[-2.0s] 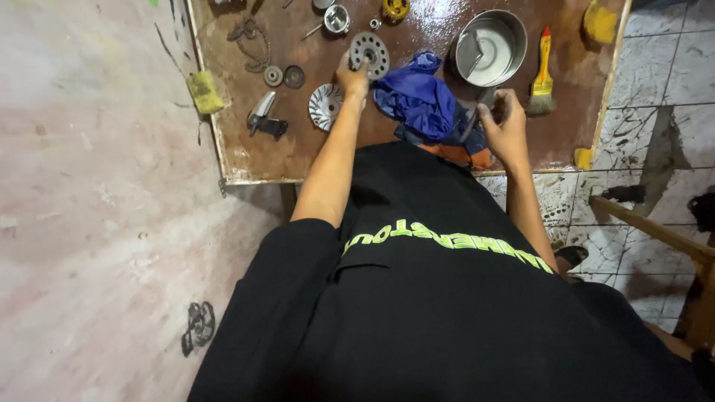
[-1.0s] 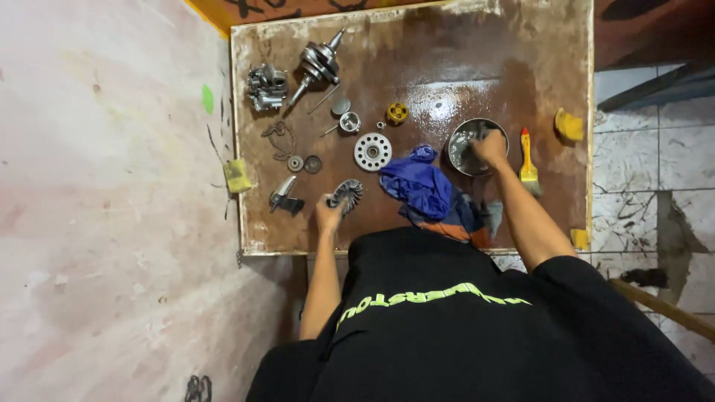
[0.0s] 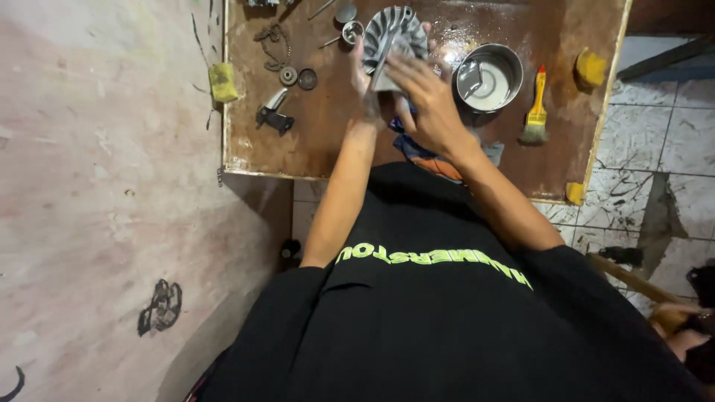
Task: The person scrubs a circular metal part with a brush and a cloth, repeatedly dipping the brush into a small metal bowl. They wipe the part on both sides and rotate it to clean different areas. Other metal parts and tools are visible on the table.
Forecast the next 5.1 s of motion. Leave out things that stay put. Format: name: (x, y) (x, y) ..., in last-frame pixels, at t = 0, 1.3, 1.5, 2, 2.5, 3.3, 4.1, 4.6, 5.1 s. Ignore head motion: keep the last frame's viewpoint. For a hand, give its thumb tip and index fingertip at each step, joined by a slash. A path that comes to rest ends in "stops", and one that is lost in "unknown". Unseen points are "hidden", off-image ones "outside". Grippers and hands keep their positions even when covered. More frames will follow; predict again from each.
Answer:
finned metal pulley disc: (394, 42) (389, 76) (390, 75) (360, 77) (376, 75) (395, 76) (366, 76) (395, 82) (374, 64)
folded gray sandpaper: (390, 67) (482, 57) (439, 55) (480, 58) (502, 61) (364, 92) (471, 84) (407, 78) (394, 95)
left hand: (352, 49)/(410, 36) (353, 51)/(411, 36) (357, 53)/(406, 45) (340, 65)/(360, 60) (324, 66)/(374, 44) (347, 64)/(388, 34) (317, 62)/(343, 24) (364, 62)/(387, 42) (344, 54)/(375, 31)
right hand: (400, 91)/(389, 63) (483, 57)/(484, 44) (431, 69)/(436, 54) (480, 68)/(490, 53) (490, 66)/(500, 64) (368, 125)/(352, 96) (466, 92)/(476, 82) (393, 75)/(399, 59) (402, 99)/(397, 97)

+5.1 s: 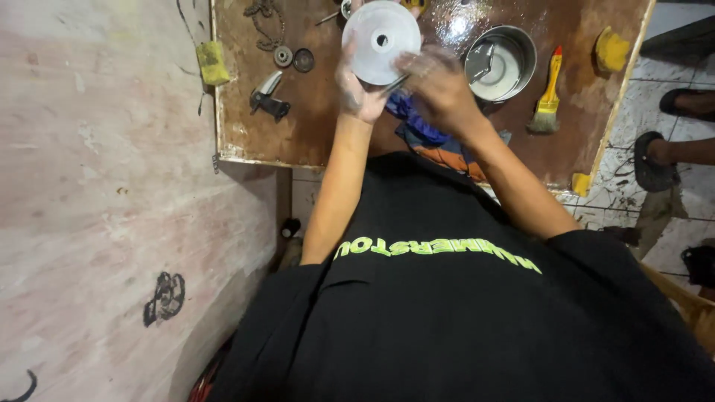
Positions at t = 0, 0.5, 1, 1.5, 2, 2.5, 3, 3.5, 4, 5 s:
finned metal pulley disc: (381, 42) (387, 45) (410, 42) (419, 50) (406, 43) (372, 49) (395, 45) (409, 51) (418, 51) (416, 37)
folded gray sandpaper: (402, 80) (496, 58) (424, 23) (406, 61) (433, 67) (492, 64) (405, 72) (407, 79) (443, 51) (413, 46)
left hand: (349, 35)/(383, 7) (357, 39)/(370, 22) (386, 31)/(414, 27) (382, 44)/(413, 38) (374, 42)/(397, 28) (325, 42)/(360, 19) (352, 35)/(387, 1) (365, 29)/(404, 21) (388, 30)/outside (322, 17)/outside
right hand: (411, 85)/(406, 83) (480, 63)/(490, 56) (407, 60)/(423, 5) (403, 91)/(399, 52) (443, 73)/(443, 70) (481, 82)/(485, 76) (414, 80)/(406, 47) (405, 104)/(398, 64) (431, 59)/(428, 23) (411, 69)/(409, 17)

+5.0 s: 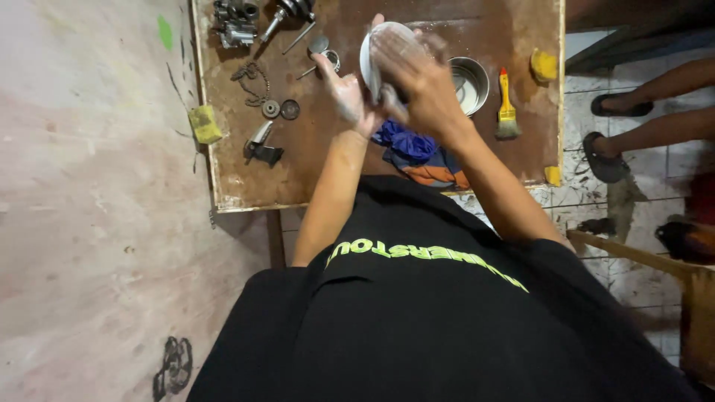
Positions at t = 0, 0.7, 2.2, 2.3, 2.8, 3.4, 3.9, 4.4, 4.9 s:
finned metal pulley disc: (389, 58) (378, 74) (375, 88) (379, 90) (365, 90) (387, 92) (367, 81) (350, 77) (343, 74)
folded gray sandpaper: (387, 67) (469, 82) (369, 87) (374, 85) (368, 110) (365, 104) (426, 96) (454, 83) (455, 92)
left hand: (307, 54)/(383, 19) (359, 68)/(374, 56) (347, 79)/(380, 67) (344, 76)/(384, 64) (318, 76)/(358, 43) (329, 68)/(388, 49) (319, 70)/(366, 48) (317, 72)/(349, 44) (310, 73)/(337, 42)
right hand: (388, 86)/(380, 44) (470, 86)/(466, 71) (375, 103)/(362, 78) (384, 104)/(370, 76) (373, 145)/(357, 111) (371, 138)/(354, 103) (435, 108)/(413, 96) (455, 95)/(458, 90) (443, 112)/(448, 102)

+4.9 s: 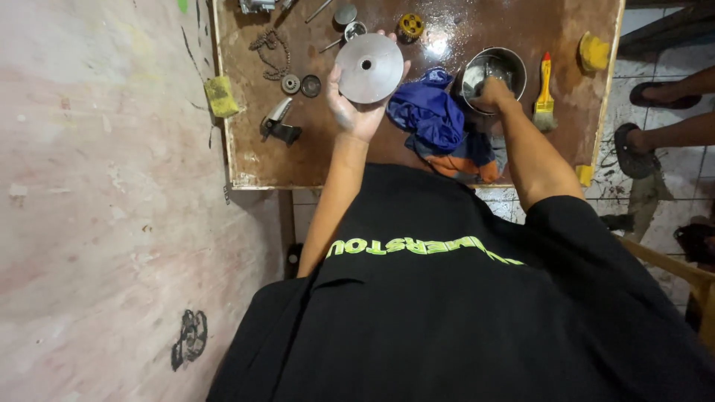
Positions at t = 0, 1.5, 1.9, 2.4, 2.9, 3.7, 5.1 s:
finned metal pulley disc: (369, 68) (388, 73) (397, 77) (404, 76) (401, 81) (411, 83) (408, 81)
folded gray sandpaper: (487, 83) (384, 89) (397, 83) (397, 89) (397, 91) (395, 93) hidden
left hand: (334, 66)/(365, 31) (365, 66)/(399, 46) (368, 71)/(400, 51) (372, 65)/(411, 54) (369, 67)/(402, 60) (374, 70)/(415, 70) (378, 81)/(406, 84)
right hand: (471, 103)/(479, 92) (396, 103)/(383, 71) (401, 91)/(399, 64) (386, 117)/(387, 74) (413, 109)/(397, 83) (401, 112)/(382, 92) (384, 102)/(414, 47)

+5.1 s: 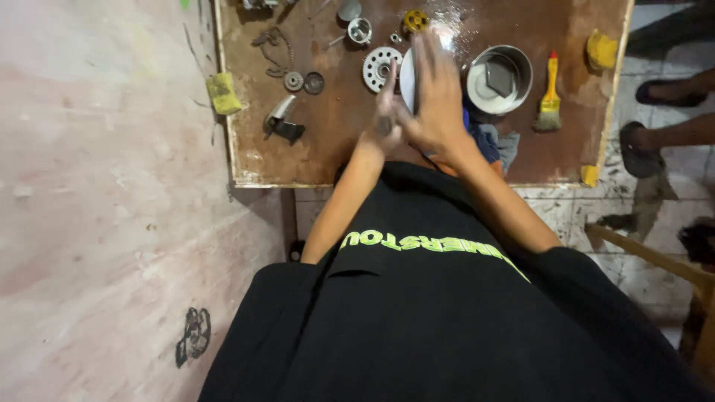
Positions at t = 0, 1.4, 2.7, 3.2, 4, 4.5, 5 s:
finned metal pulley disc: (414, 80) (393, 73) (370, 67) (403, 59) (396, 73) (381, 57) (394, 60)
folded gray sandpaper: hidden (402, 79) (478, 60) (398, 55) (373, 64) (394, 37) (357, 80)
left hand: (385, 79)/(412, 84) (329, 79)/(391, 48) (320, 75)/(370, 32) (364, 56)/(396, 40) (317, 76)/(380, 36) (293, 74)/(360, 18) (315, 76)/(381, 39)
right hand: (391, 101)/(422, 46) (388, 111)/(391, 55) (478, 68)/(471, 56) (401, 104)/(388, 59) (371, 130)/(359, 66) (378, 119)/(383, 48) (360, 149)/(359, 76)

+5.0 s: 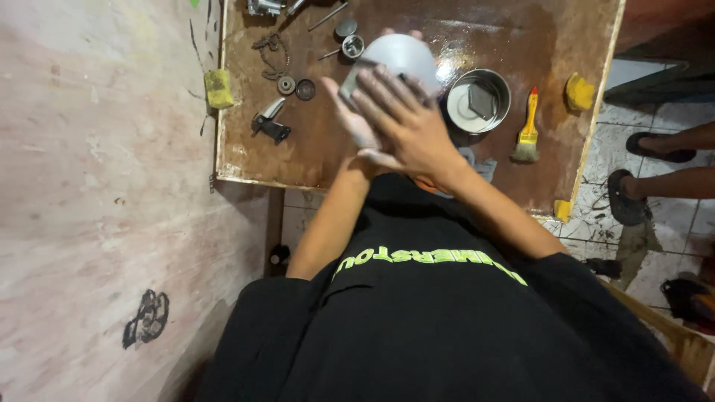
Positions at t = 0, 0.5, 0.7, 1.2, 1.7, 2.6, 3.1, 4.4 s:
finned metal pulley disc: (397, 73) (369, 89) (373, 89) (377, 88) (372, 88) (417, 29) (408, 36) (426, 68)
folded gray sandpaper: (361, 85) (409, 83) (470, 82) (461, 89) (478, 84) (427, 19) (400, 38) (409, 81)
left hand: (320, 79)/(386, 53) (314, 82)/(362, 50) (318, 80)/(364, 49) (326, 74)/(374, 47) (320, 76)/(366, 51) (380, 15)/outside (367, 39)/outside (381, 36)/(449, 27)
right hand: (358, 152)/(363, 82) (416, 116)/(404, 86) (466, 98)/(468, 76) (448, 109)/(446, 87) (471, 84)/(478, 87) (418, 45)/(415, 10) (408, 69)/(398, 11) (407, 118)/(389, 83)

